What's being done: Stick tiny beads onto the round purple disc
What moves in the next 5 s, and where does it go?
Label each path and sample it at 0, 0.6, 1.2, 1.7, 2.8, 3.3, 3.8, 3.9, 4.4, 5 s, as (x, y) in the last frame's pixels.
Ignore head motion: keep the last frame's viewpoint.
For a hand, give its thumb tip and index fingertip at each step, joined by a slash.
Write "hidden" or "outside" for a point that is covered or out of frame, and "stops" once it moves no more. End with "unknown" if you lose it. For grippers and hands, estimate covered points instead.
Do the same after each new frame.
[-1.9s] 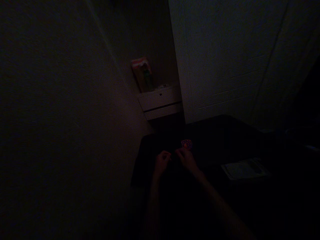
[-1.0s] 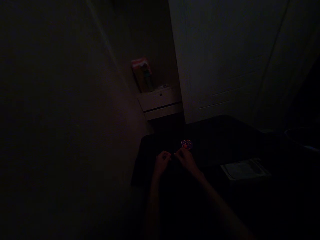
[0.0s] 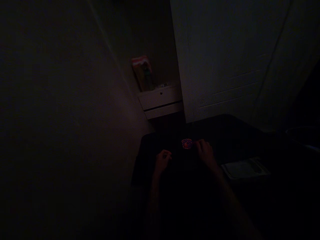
round purple beaded disc: (187, 143) (187, 142) (187, 144) (184, 144) (185, 145) (188, 142) (190, 142) (191, 142) (197, 147) (197, 148)
left hand: (170, 153)/(170, 154) (171, 152)/(170, 153) (171, 153)/(171, 154) (169, 152)/(169, 153) (170, 152)/(169, 153) (172, 150)/(171, 151) (174, 150)/(173, 152) (174, 151)/(173, 153) (181, 156)/(179, 158) (180, 157)/(179, 159)
right hand: (197, 143)/(195, 144) (195, 143)/(194, 144) (196, 142)/(195, 144) (190, 143)/(191, 144) (188, 145)/(190, 148) (190, 145)/(188, 142) (191, 147)/(189, 146) (192, 147)/(189, 147) (198, 153)/(196, 152) (201, 154)/(196, 152)

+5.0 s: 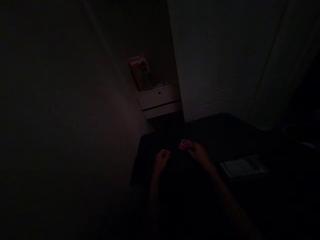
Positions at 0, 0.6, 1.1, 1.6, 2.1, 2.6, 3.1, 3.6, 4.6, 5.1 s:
round purple beaded disc: (186, 144) (184, 148) (199, 140) stops
left hand: (170, 152)/(170, 154) (168, 156)/(168, 157) (178, 149)/(178, 151) (185, 149)/(184, 152) (183, 152)/(184, 153) (182, 152)/(183, 152) (182, 152)/(182, 153) (182, 152)/(182, 154) stops
right hand: (189, 149)/(185, 148) (188, 153)/(183, 150) (184, 150)/(180, 147) (186, 151)/(184, 152) (185, 153)/(185, 153) (185, 152)/(185, 152) (186, 151)/(187, 152) (188, 150)/(189, 151) (189, 151)/(186, 153) (189, 152)/(189, 154)

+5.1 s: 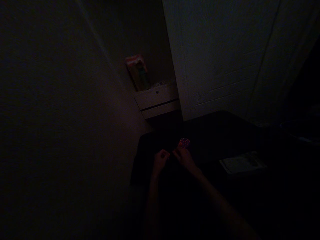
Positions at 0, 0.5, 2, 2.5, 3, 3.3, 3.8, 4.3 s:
round purple beaded disc: (185, 143) (185, 143) (175, 143) (175, 145) (174, 144) (174, 145) (175, 148) (176, 145)
left hand: (169, 154)/(169, 155) (167, 153)/(168, 154) (161, 153)/(162, 154) (160, 155)/(161, 156) (159, 154)/(160, 155) (160, 156)/(161, 156) (160, 157)/(162, 158) (161, 155)/(162, 155)
right hand: (174, 152)/(174, 154) (173, 149)/(173, 153) (179, 143)/(178, 142) (177, 149)/(175, 146) (176, 148)/(174, 145) (180, 148)/(178, 147) stops

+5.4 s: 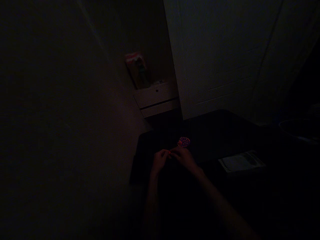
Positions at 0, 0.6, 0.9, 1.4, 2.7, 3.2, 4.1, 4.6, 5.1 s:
right hand: (172, 153)/(169, 152) (173, 156)/(172, 155) (172, 156)/(173, 156) (173, 155)/(174, 155) (173, 152)/(173, 153) (171, 154)/(170, 154) (174, 152)/(173, 152) (172, 153)/(171, 154) (179, 145)/(178, 147)

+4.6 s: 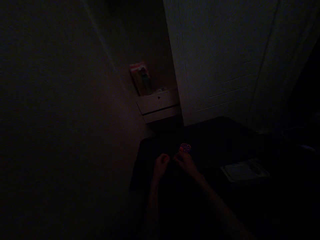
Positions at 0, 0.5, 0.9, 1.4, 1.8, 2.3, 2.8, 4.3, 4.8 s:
round purple beaded disc: (185, 148) (185, 148) (183, 149) (183, 149) (184, 150) (184, 145) (180, 141) (181, 137) (182, 135)
left hand: (169, 158)/(169, 158) (169, 159)/(169, 159) (168, 159)/(168, 159) (168, 159)/(168, 159) (169, 159)/(169, 160) (168, 155)/(169, 155) (163, 150)/(164, 151) (166, 145)/(166, 146) (166, 142)/(166, 144)
right hand: (174, 158)/(174, 159) (180, 150)/(180, 153) (188, 150)/(187, 149) (187, 152)/(186, 152) (189, 154)/(185, 153) (189, 150)/(186, 149) (188, 142)/(186, 141) (188, 137)/(187, 138) (188, 136)/(187, 138)

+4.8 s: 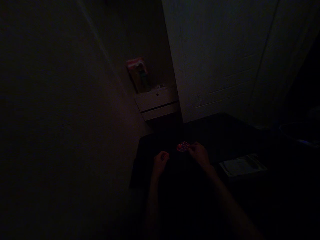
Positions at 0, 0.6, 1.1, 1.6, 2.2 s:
right hand: (188, 148)/(188, 149) (174, 154)/(171, 152) (173, 158)/(172, 159) (174, 157)/(174, 157) (173, 156)/(171, 156)

